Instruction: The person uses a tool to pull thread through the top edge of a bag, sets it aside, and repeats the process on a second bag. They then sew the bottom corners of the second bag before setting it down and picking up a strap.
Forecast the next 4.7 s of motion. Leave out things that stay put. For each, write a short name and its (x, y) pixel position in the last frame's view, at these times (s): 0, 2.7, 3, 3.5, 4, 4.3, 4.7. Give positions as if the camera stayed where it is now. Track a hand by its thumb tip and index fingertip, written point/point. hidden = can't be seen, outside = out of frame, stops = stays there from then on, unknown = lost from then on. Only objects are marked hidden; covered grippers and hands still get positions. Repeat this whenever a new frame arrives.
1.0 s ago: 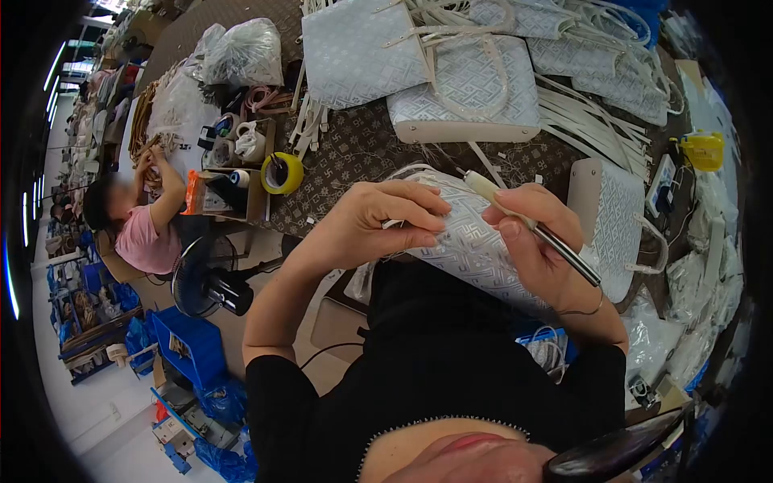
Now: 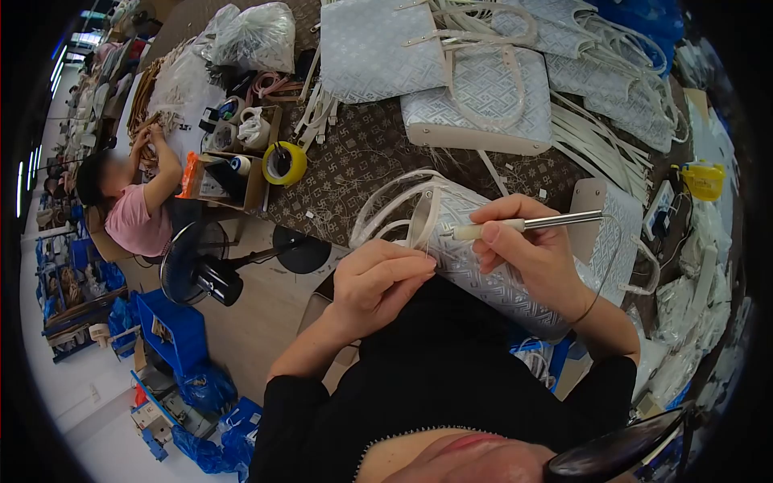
corded pen-shaped thread tool: (522, 225) (492, 227) (492, 226) (503, 216) (693, 272) (662, 268) (647, 292)
white patterned tote bag: (493, 268) hidden (467, 272) (464, 263) (370, 156) (325, 160) (332, 175)
right hand: (488, 225)/(482, 220) (452, 234)/(455, 235) (452, 234)/(455, 235) (466, 219)/(466, 225) (703, 262)/(690, 235) (675, 272)/(666, 248) (658, 289)/(648, 272)

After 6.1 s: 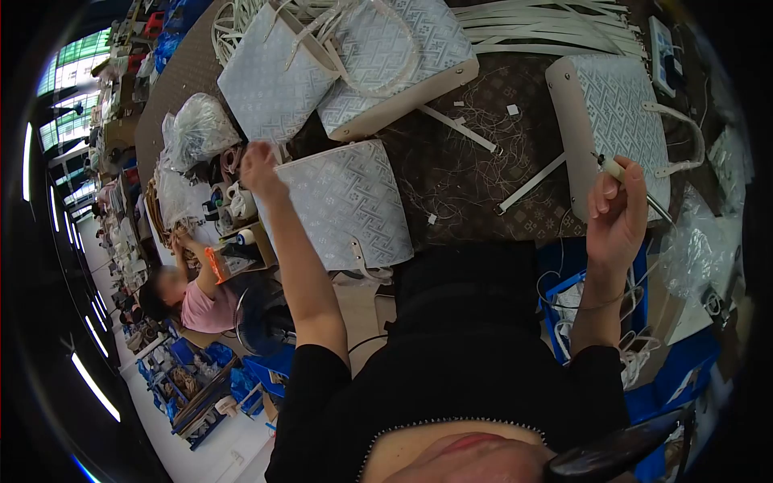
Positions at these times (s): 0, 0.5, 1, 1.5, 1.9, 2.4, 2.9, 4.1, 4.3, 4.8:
corded pen-shaped thread tool: (628, 184) (605, 207) (608, 324) (655, 378) (662, 374) (672, 374) (523, 395) outside (578, 454) (472, 239)
white patterned tote bag: (338, 208) (335, 205) (250, 181) (694, 100) (633, 119) (621, 86) stops
white patterned tote bag: (274, 80) (274, 80) (274, 80) (274, 80) (274, 80) (274, 80) (266, 78) (321, 275) (360, 275) (335, 300)
left hand: (250, 147)/(261, 143) (320, 264)/(323, 255) (202, 195)/(204, 187) unknown
right hand: (639, 171)/(613, 159) (599, 185)/(582, 182) (609, 310)/(595, 303) (664, 374)/(659, 368) (668, 367)/(666, 363) (681, 373)/(676, 354) (530, 394)/(523, 368) outside/(604, 462) (575, 477)/(581, 404) (437, 218)/(416, 194)

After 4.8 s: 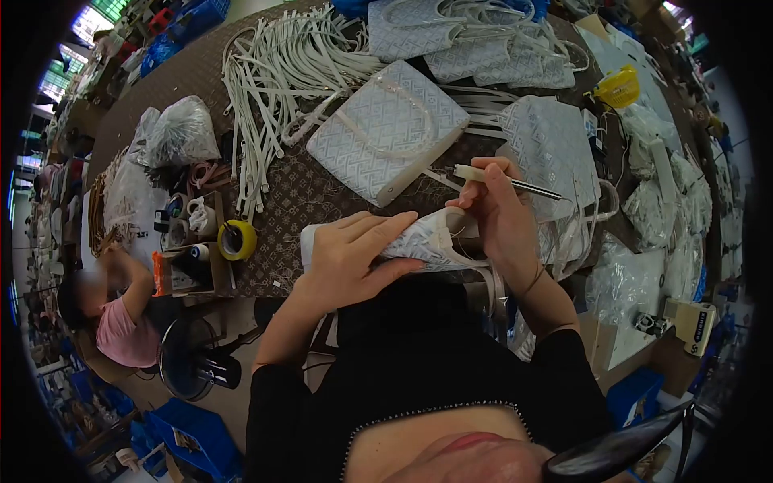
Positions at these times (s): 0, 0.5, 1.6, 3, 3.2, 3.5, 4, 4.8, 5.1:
corded pen-shaped thread tool: (507, 181) (456, 196) (429, 260) (465, 254) (503, 226) (507, 187) (455, 218) (468, 193) (464, 192)
white patterned tote bag: (393, 244) (360, 252) (352, 223) (319, 237) (329, 236) (328, 234) (317, 242) (311, 250) (311, 254)
left hand: (414, 264)/(411, 212) (436, 282)/(440, 242) (360, 265)/(353, 257) (396, 255)/(400, 224) (400, 252)/(397, 215) (372, 261)/(359, 206) (387, 271)/(382, 213) (374, 254)/(372, 231) (373, 252)/(367, 241)
right hand: (493, 166)/(473, 162) (440, 185)/(431, 180) (384, 275)/(395, 242) (428, 233)/(451, 233) (472, 210)/(494, 199) (487, 173)/(492, 159) (490, 209)/(405, 217) (459, 205)/(419, 185) (443, 216)/(412, 207)

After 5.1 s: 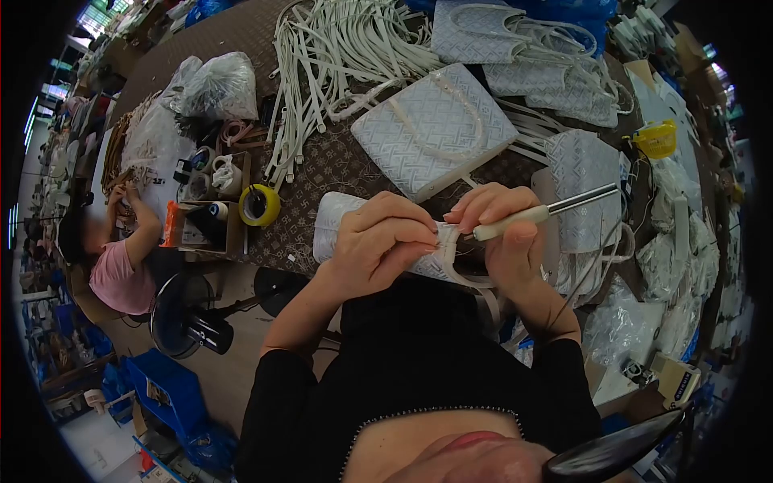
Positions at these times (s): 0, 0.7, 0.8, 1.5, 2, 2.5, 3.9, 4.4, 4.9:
right hand: (520, 231)/(485, 215) (508, 231)/(475, 215) (505, 232)/(475, 216) (492, 225)/(471, 222) (494, 227)/(472, 223) (502, 233)/(473, 220) (500, 216)/(477, 223) stops

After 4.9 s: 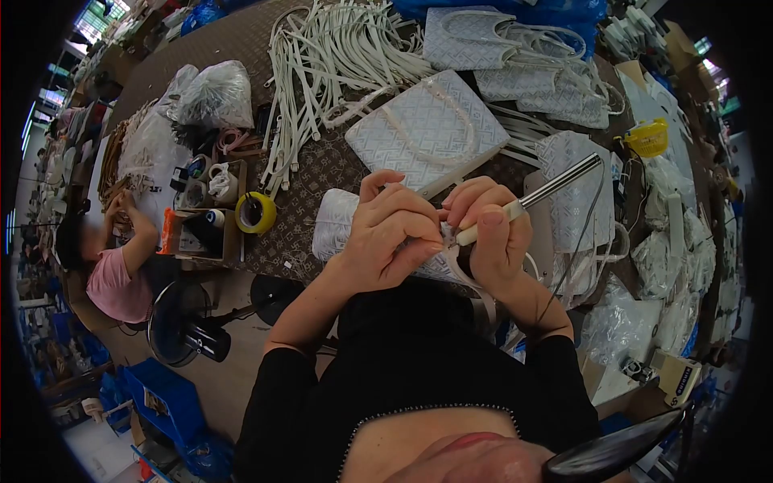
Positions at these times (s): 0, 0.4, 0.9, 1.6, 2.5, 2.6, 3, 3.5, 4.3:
corded pen-shaped thread tool: (521, 205) (521, 206) (524, 202) (611, 185) (518, 202) (496, 219) (500, 227) (500, 225) (496, 204)
white patterned tote bag: (396, 242) (396, 242) (395, 240) (374, 222) (326, 255) (347, 250) (366, 239) (369, 235) (361, 232)
left hand: (443, 248)/(432, 238) (441, 246)/(432, 237) (432, 244)/(424, 228) (299, 160)/(292, 112) (379, 252)/(401, 239) (406, 251)/(422, 237) (440, 252)/(441, 234) (457, 249)/(458, 242) (449, 233)/(447, 234)
right hand: (485, 210)/(465, 220) (484, 211)/(465, 221) (495, 207)/(469, 219) (626, 176)/(587, 193) (516, 203)/(485, 211) (494, 217)/(467, 227) (512, 222)/(481, 225) (511, 220)/(483, 227) (471, 207)/(470, 215)

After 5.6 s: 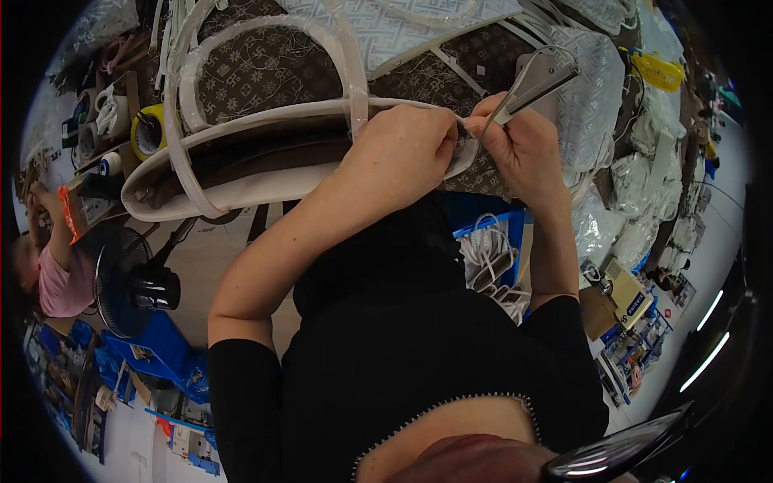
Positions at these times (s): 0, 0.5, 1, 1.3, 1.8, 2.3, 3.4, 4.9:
corded pen-shaped thread tool: (513, 106) (507, 106) (502, 109) (497, 110) (495, 111) (490, 111) (491, 102) (562, 92)
right hand: (467, 124)/(473, 117) (470, 125)/(475, 118) (471, 131)/(474, 125) (468, 134)/(473, 128) (465, 140)/(474, 127) (462, 142)/(484, 125) (465, 131)/(476, 123) (549, 97)/(518, 109)

